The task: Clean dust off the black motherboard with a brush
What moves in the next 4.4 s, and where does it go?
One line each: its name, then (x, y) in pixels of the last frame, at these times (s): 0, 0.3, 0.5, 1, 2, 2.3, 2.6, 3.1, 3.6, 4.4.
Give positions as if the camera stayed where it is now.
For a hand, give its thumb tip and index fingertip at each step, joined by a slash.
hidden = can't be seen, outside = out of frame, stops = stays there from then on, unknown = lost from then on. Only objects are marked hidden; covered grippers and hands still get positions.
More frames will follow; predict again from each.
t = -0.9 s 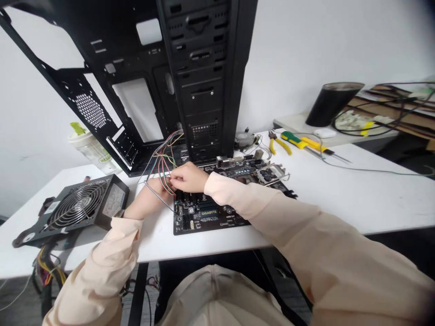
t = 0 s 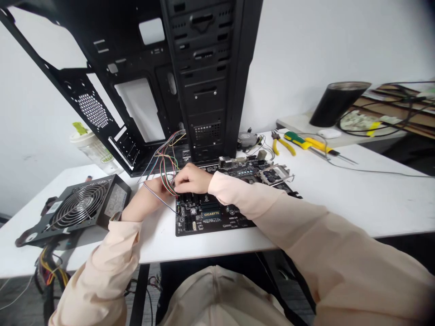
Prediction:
left hand: (177, 186)/(175, 181) (177, 196)/(176, 191) (179, 207)/(177, 204) stops
right hand: (172, 190)/(182, 192) (169, 198)/(171, 193) (171, 196)/(182, 196) (171, 191)/(179, 193) (170, 191)/(178, 192) (171, 193)/(179, 193) (171, 193)/(180, 193) (169, 194)/(178, 193) (168, 190)/(174, 187) (168, 189)/(173, 186)

